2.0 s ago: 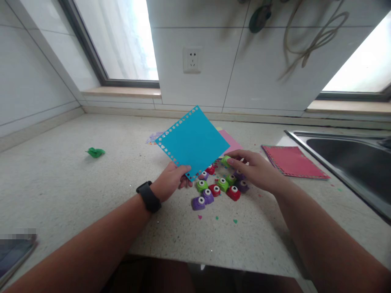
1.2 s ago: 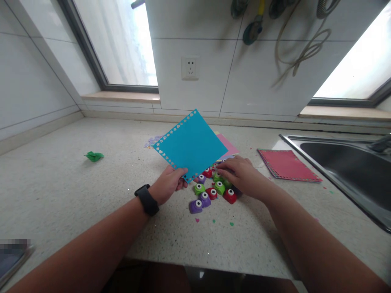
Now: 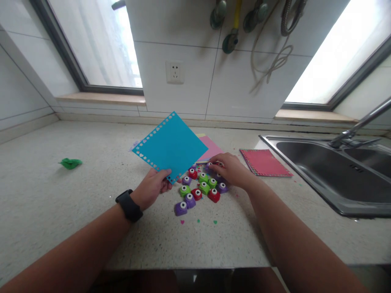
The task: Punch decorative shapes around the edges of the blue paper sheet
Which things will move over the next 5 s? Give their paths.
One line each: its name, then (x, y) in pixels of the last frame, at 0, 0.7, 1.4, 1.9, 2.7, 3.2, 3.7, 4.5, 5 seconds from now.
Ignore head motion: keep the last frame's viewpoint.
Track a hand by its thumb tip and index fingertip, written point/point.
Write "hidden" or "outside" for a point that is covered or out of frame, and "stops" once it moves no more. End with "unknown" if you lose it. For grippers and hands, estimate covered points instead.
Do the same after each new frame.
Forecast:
blue paper sheet: (171, 147) (167, 148) (158, 160) (155, 163) (167, 159) (175, 155) (172, 155) (171, 153) (170, 152)
purple craft punch: (209, 168) (224, 145) (232, 154) (227, 157) (217, 163) (203, 169) (193, 174) (190, 176) (190, 177)
left hand: (172, 170)/(174, 174) (178, 171)/(170, 184) (178, 172)/(169, 190) (175, 176)/(170, 191) (180, 178)/(170, 193) (182, 177)/(186, 173) (183, 177)/(187, 172) (183, 177)/(187, 176) (185, 178)/(187, 177)
right hand: (210, 165)/(209, 165) (226, 144)/(229, 144) (220, 167)/(229, 149) (217, 168)/(223, 152) (210, 169)/(213, 163) (199, 168)/(200, 171) (190, 171)/(194, 180) (187, 173)/(194, 181) (187, 173)/(194, 182)

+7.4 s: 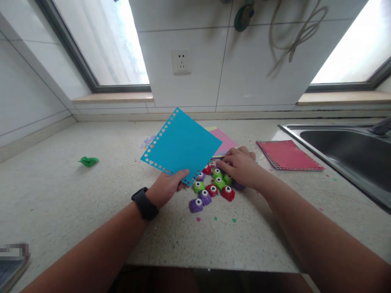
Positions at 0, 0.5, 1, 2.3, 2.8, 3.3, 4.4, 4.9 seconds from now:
blue paper sheet: (182, 146) (176, 146) (173, 144) (173, 144) (174, 144) hidden (157, 160) (168, 158)
purple craft punch: (205, 197) (205, 197) (205, 197) (205, 197) (212, 189) (230, 147) (237, 161) (229, 154)
left hand: (189, 169)/(182, 185) (186, 166)/(183, 175) (187, 165)/(183, 166) (186, 164)/(183, 169) (186, 165)/(182, 169) unknown
right hand: (216, 161)/(221, 169) (221, 160)/(224, 164) (246, 167)/(253, 169) (211, 185)/(209, 177) (215, 196)/(212, 189) (234, 151)/(234, 146) (239, 171)/(247, 154) (227, 164)/(229, 150)

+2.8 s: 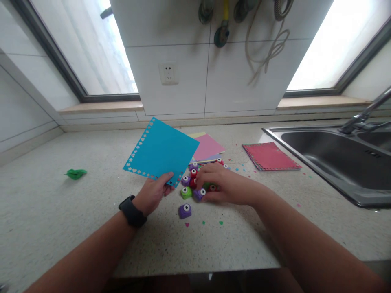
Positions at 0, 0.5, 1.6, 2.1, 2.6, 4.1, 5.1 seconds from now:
blue paper sheet: (162, 151) hidden (145, 169) (157, 166) (170, 154) stops
purple craft punch: (199, 194) (214, 152) (218, 166) (213, 159) (206, 164) (193, 174) (193, 174)
right hand: (200, 200)/(198, 193) (215, 157)/(215, 152) (216, 176)/(222, 160) (208, 170)/(210, 156) (203, 164)/(204, 164) (190, 171)/(195, 180) (190, 170)/(195, 180)

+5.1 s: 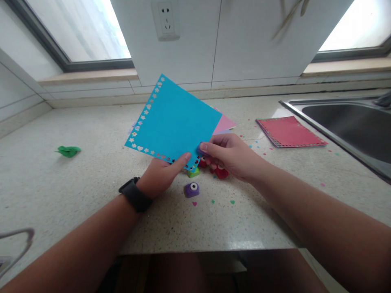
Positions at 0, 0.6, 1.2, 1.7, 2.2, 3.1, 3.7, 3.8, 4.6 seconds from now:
purple craft punch: (202, 150) (202, 149) (202, 149) (205, 146) (218, 145) (208, 178) stops
left hand: (191, 154)/(196, 152) (191, 154)/(195, 150) (191, 154)/(196, 152) (190, 153)/(189, 161) (183, 148)/(178, 165) stops
right hand: (199, 145)/(204, 157) (199, 144)/(204, 156) (199, 145)/(204, 156) (201, 140)/(205, 151) (213, 141)/(216, 150) (204, 179)/(202, 176) (216, 154)/(209, 137) (213, 170)/(202, 144) (212, 157)/(203, 150)

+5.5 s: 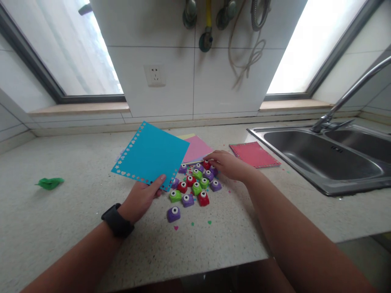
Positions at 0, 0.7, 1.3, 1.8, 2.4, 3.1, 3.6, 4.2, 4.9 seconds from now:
blue paper sheet: (152, 156) (154, 156) (143, 164) (135, 170) (135, 172) (151, 166) (160, 161) stops
red craft punch: (206, 164) (209, 154) (218, 140) (215, 153) (212, 154) (204, 158) (196, 163) (189, 170) (186, 172)
left hand: (165, 175)/(158, 188) (166, 175)/(158, 195) (163, 180)/(159, 196) (158, 191)/(160, 181) (152, 195)/(158, 182) (164, 193)/(166, 183) (172, 184)/(173, 180) (173, 182)/(176, 182) (173, 182)/(176, 181)
right hand: (210, 162)/(202, 162) (211, 149)/(208, 152) (213, 149)/(218, 136) (207, 166)/(212, 147) (205, 166)/(207, 148) (198, 165)/(198, 160) (192, 162)/(195, 168) (185, 166)/(189, 175) (182, 169)/(187, 179)

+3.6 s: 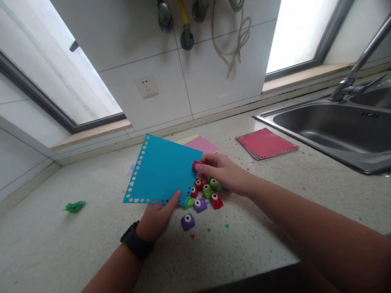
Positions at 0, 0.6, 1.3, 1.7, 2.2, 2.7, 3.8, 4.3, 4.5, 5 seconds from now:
red craft punch: (197, 167) (192, 175) stops
left hand: (180, 192)/(181, 187) (180, 190)/(184, 189) (180, 190)/(184, 187) (180, 191)/(184, 184) (180, 190)/(184, 185) (180, 191)/(182, 192) (181, 190)/(184, 185) (180, 188)/(183, 189) (180, 189)/(183, 187) (180, 190)/(180, 201)
right hand: (193, 166)/(199, 172) (187, 172)/(194, 180) (185, 175)/(193, 184) (186, 176)/(193, 185) (186, 176)/(193, 185) (187, 176)/(193, 186) (187, 173)/(192, 180) (185, 175)/(193, 183) (184, 175)/(195, 185) (183, 173)/(193, 182)

